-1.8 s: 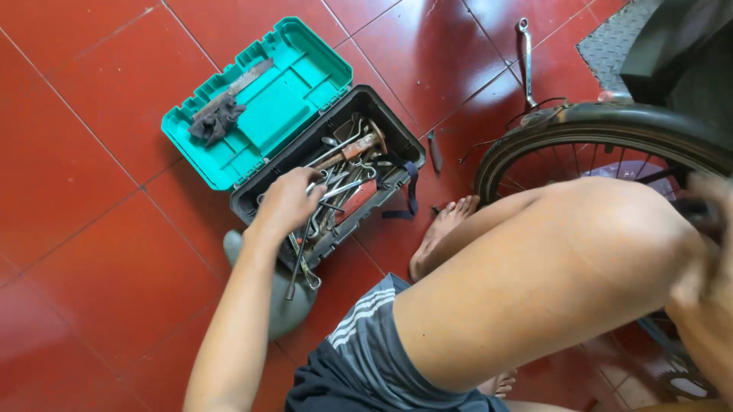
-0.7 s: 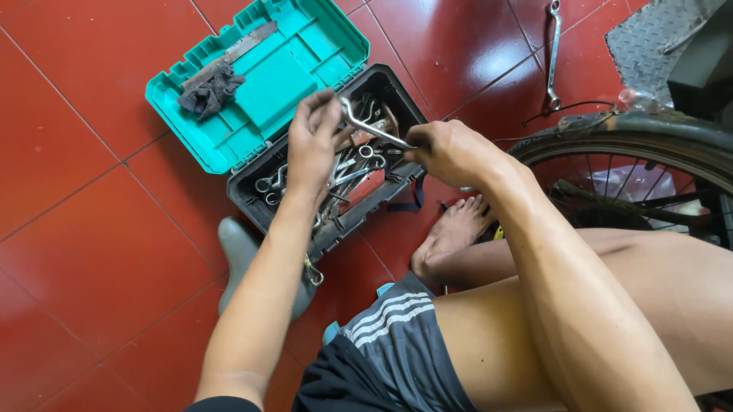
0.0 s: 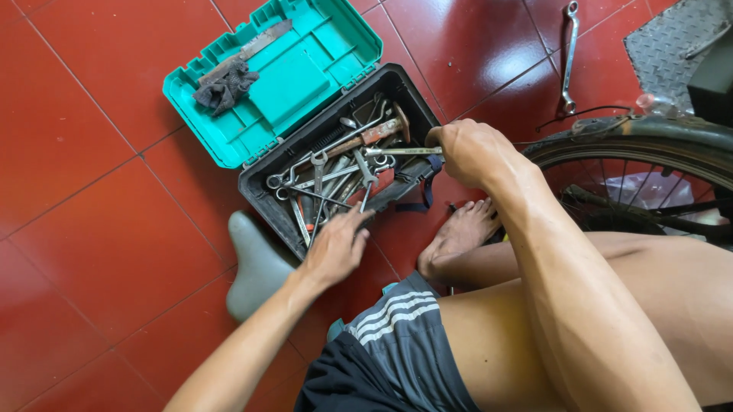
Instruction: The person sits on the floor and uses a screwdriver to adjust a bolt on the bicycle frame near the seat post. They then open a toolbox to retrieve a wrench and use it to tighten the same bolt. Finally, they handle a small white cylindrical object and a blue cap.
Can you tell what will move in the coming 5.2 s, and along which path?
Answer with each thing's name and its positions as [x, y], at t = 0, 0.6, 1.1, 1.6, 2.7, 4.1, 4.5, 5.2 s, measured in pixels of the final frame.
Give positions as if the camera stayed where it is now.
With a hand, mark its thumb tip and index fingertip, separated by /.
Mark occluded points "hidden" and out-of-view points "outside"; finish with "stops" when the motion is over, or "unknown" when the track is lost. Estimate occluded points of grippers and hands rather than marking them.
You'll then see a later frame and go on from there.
dark T-handle socket wrench: [321, 197] [319, 195] [269, 157] hidden hidden outside outside outside
silver offset ring wrench: [403, 151] [384, 170] [376, 150] [375, 156] hidden [507, 396] stops
left hand: [357, 231]/[371, 214] [322, 227]/[317, 212] [291, 152]/[302, 180] [390, 214]/[372, 168] unknown
right hand: [444, 156]/[436, 140] [452, 152]/[441, 139] [436, 156]/[432, 144] [430, 163]/[431, 150] outside outside outside outside

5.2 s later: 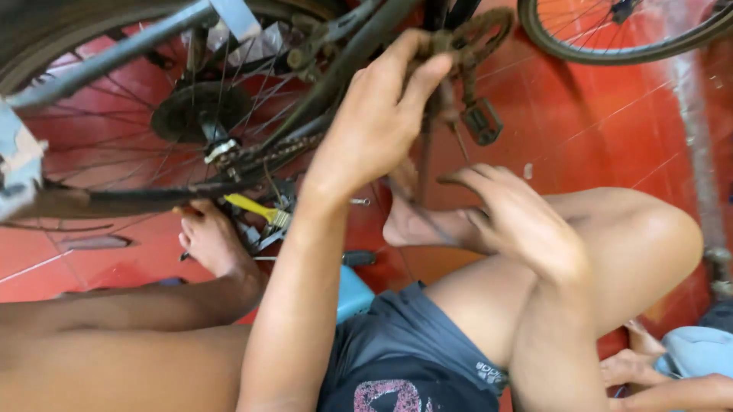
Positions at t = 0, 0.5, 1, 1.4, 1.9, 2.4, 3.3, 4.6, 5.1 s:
dark T-handle socket wrench: [425, 172] [314, 225] [324, 218] stops
dark-handled pliers: hidden [281, 192] [281, 192] [304, 186] [336, 178] [354, 203] outside outside outside
left hand: [446, 71]/[450, 60] [281, 206]/[275, 206] [271, 236]/[252, 216] [265, 217]/[249, 215] [284, 184]/[275, 188] [341, 185]/[324, 199] outside outside outside
right hand: [462, 211]/[449, 179] [327, 219]/[328, 215] [321, 215]/[314, 210] [309, 214]/[325, 206] [329, 194]/[344, 187] [367, 184]/[371, 194] outside outside outside

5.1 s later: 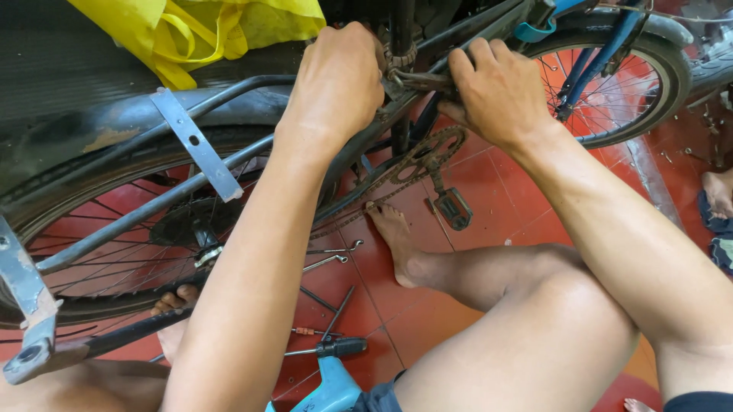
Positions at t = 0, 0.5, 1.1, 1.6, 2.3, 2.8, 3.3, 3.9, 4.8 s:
dark-handled pliers: [426, 82] [430, 68] [457, 82] [461, 78] [427, 78] [426, 71] [431, 54] [422, 78] [424, 87]
left hand: [364, 78]/[367, 74] [364, 78]/[366, 71] [428, 94]/[427, 79] [431, 70]/[433, 60] [371, 76]/[377, 66] [373, 81]/[379, 69] [365, 86]/[375, 72] [362, 83]/[375, 73] [367, 80]/[389, 45]
right hand: [448, 99]/[464, 58] [485, 35]/[491, 35] [467, 100]/[478, 74] [452, 101]/[475, 58] [445, 96]/[462, 49] [452, 80]/[464, 34] [477, 15]/[483, 15] [445, 105]/[462, 55] [451, 26]/[459, 12]

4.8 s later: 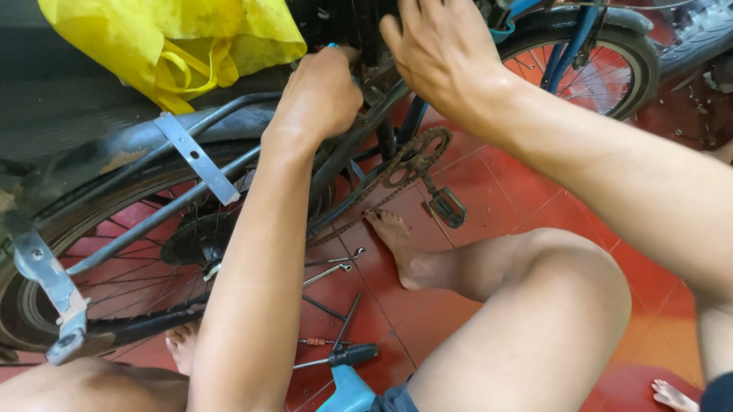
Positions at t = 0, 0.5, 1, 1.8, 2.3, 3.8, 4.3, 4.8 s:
dark-handled pliers: [396, 94] [398, 98] [398, 92] [398, 79] [391, 102] [397, 84] [397, 100] [399, 99]
right hand: [408, 38]/[412, 25] [408, 122]/[428, 74] unknown

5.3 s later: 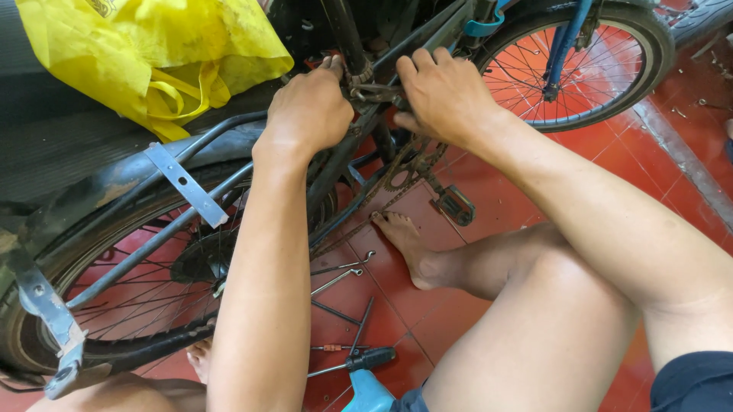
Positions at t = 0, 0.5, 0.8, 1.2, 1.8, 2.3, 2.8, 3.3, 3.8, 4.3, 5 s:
dark-handled pliers: [385, 94] [385, 93] [381, 79] [373, 75] [385, 96] [412, 95] [419, 67] [421, 67] [412, 69] [402, 68] [409, 70]
left hand: [327, 107]/[332, 68] [333, 100]/[335, 73] [337, 96]/[338, 70] [337, 90]/[334, 76] [336, 97]/[332, 91] [361, 123]/[356, 114] [364, 119]/[357, 109] [364, 115]/[357, 108] [363, 112]/[361, 106] [363, 110]/[358, 104] [347, 89]/[353, 76]
right hand: [402, 114]/[414, 68] [410, 107]/[418, 63] [408, 52]/[414, 36] [398, 44]/[403, 34] [419, 121]/[411, 91] [427, 108]/[432, 87] [417, 78]/[428, 37] [421, 52]/[432, 56] [427, 43]/[434, 55] [419, 41]/[424, 45] [419, 34]/[422, 29]

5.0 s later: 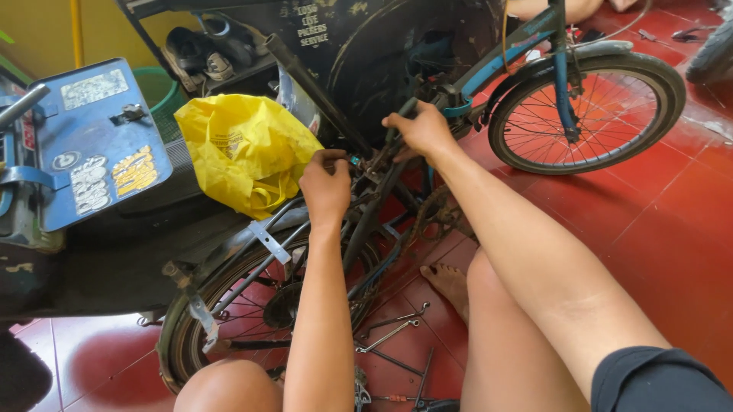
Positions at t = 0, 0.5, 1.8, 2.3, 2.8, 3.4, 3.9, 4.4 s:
dark-handled pliers: [391, 142] [387, 141] [367, 140] [384, 143] [384, 144] [367, 133] [381, 140] [365, 123]
left hand: [340, 165]/[345, 157] [354, 177]/[352, 174] [333, 163]/[337, 158] [352, 174]/[351, 170] [354, 171]/[353, 169] [357, 178]/[354, 174] stops
right hand: [385, 120]/[395, 115] [387, 113]/[401, 114] [353, 121]/[368, 116] [390, 109]/[411, 111] [390, 111]/[404, 112] [355, 121]/[367, 106] [388, 112]/[390, 116] [354, 124]/[371, 104]

